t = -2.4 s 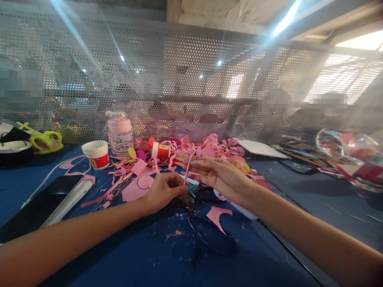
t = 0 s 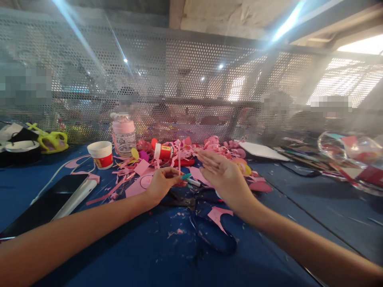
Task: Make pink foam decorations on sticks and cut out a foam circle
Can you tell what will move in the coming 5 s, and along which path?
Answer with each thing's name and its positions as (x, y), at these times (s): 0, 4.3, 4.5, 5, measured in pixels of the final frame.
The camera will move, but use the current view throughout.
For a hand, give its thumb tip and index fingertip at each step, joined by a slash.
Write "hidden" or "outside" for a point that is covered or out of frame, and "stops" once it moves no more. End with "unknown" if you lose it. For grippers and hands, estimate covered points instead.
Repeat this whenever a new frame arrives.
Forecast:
thin pink foam-wrapped stick: (180, 162) (162, 222) (178, 205) (173, 204)
left hand: (187, 177)/(181, 176) (165, 164)/(165, 168) (178, 178)/(180, 177) (177, 201)/(187, 186)
right hand: (199, 169)/(195, 149) (181, 248)/(169, 216) (188, 228)/(190, 188) (189, 227)/(190, 187)

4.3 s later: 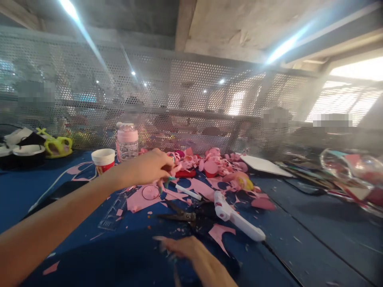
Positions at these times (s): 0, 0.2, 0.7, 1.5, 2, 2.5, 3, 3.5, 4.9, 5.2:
thin pink foam-wrapped stick: (160, 238) (178, 220) (173, 219) (166, 216) stops
pink foam scrap strip: hidden hidden hidden (170, 205) (161, 197) (161, 189) (161, 184) hidden (161, 161) hidden
left hand: (167, 176)/(166, 181) (179, 192)/(182, 191) (178, 217)/(188, 200) (160, 208)/(178, 196) (140, 190)/(148, 186) (139, 179)/(144, 178) (158, 168)/(158, 171) (184, 187)/(188, 188) (166, 143)/(164, 142) (149, 167)/(151, 164)
right hand: (180, 269)/(169, 232) (188, 246)/(191, 203) (189, 246)/(191, 202) (192, 252)/(188, 202) (191, 249)/(187, 203) (190, 247)/(190, 201) (189, 253)/(183, 204) (188, 251)/(192, 204) (189, 252)/(188, 204) (188, 252)/(185, 205)

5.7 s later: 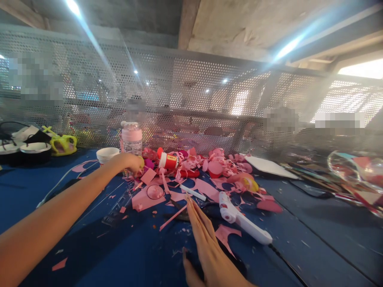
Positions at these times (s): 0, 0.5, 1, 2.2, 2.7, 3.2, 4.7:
small pink foam square: (148, 176) (148, 176) (148, 176) (148, 176) (150, 174) (160, 154) (180, 182)
left hand: (135, 178)/(137, 174) (138, 165)/(142, 163) (162, 158)/(164, 155) (155, 165)/(165, 160) (148, 185)/(155, 166) (160, 158)/(161, 155) (189, 183)/(186, 176)
right hand: (196, 254)/(190, 206) (196, 255)/(188, 206) (196, 257)/(188, 207) (197, 255)/(186, 207) (196, 249)/(186, 206) (219, 237)/(212, 214) unknown

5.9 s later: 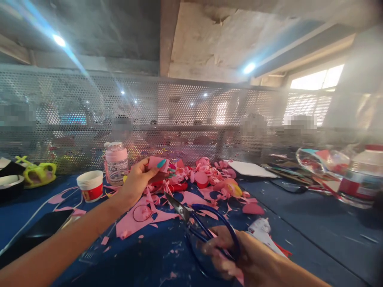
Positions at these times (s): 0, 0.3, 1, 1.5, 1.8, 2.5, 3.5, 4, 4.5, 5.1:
large blue-handled scissors: (194, 222) (208, 225) (215, 227) (221, 229) (224, 231) (226, 227) (234, 232) (237, 225) (241, 226) (242, 226)
small pink foam square: (158, 164) (163, 166) (180, 186) (194, 225) (194, 217) (205, 244) (202, 235) (201, 227) (194, 209) (194, 214)
left hand: (164, 166)/(162, 162) (167, 166)/(166, 162) (180, 184)/(181, 182) (194, 216)/(192, 201) (197, 229)/(193, 202) (205, 251)/(193, 263) (198, 242)/(200, 241) (199, 228)/(194, 200) (193, 211)/(193, 197) (192, 209)/(194, 206)
right hand: (213, 237)/(215, 249) (233, 220)/(222, 259) unknown

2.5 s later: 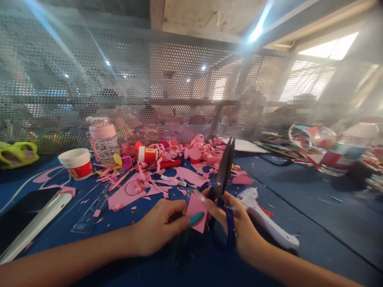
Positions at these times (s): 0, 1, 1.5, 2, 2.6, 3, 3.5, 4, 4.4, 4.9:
large blue-handled scissors: (220, 196) (228, 200) (231, 193) (235, 194) (236, 194) (230, 200) (231, 199) (229, 201) (224, 203) (191, 194)
small pink foam square: (197, 212) (195, 204) (194, 197) (186, 180) (187, 184) (193, 191) (185, 185) (185, 174) (181, 160) (168, 142)
left hand: (197, 217)/(184, 228) (190, 211)/(192, 209) (192, 198)/(188, 173) (186, 183)/(187, 169) (185, 181)/(187, 178) (193, 201)/(197, 185) (185, 192)/(189, 185) (183, 180)/(187, 164) (180, 170)/(179, 151) (165, 154)/(159, 130)
right hand: (200, 203)/(204, 198) (201, 202)/(208, 200) (212, 190)/(207, 195) (218, 185)/(207, 188) (216, 184)/(204, 186) (203, 201)/(205, 198) (207, 197)/(207, 198) (208, 200)/(202, 202) (207, 203)/(203, 217) (177, 188)/(176, 200)

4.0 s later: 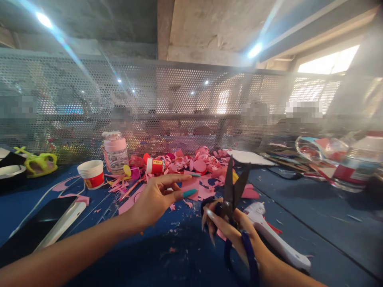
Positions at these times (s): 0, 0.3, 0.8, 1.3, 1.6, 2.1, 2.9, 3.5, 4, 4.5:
large blue-handled scissors: (230, 214) (226, 216) (196, 206) (195, 206) (195, 205) (196, 204) (203, 174) (197, 169) (194, 174) (197, 174)
small pink foam square: (190, 187) (186, 174) (175, 158) (173, 162) (173, 162) (176, 165) (169, 143) (182, 169) (176, 170) (175, 169)
left hand: (188, 193)/(191, 177) (185, 184)/(184, 166) (173, 169)/(168, 148) (170, 171)/(169, 153) (170, 168)/(167, 152) (174, 170)/(173, 157) (170, 145)/(167, 153) (176, 158)/(182, 169) (170, 156)/(173, 165) (167, 154)/(167, 167)
right hand: (211, 212)/(206, 215) (210, 215)/(208, 229) (183, 200)/(182, 212) (183, 200)/(181, 201) (180, 202)/(181, 208) (182, 200)/(180, 203) (194, 158)/(190, 180) (181, 162)/(177, 171) (176, 165)/(179, 180) (179, 167)/(176, 180)

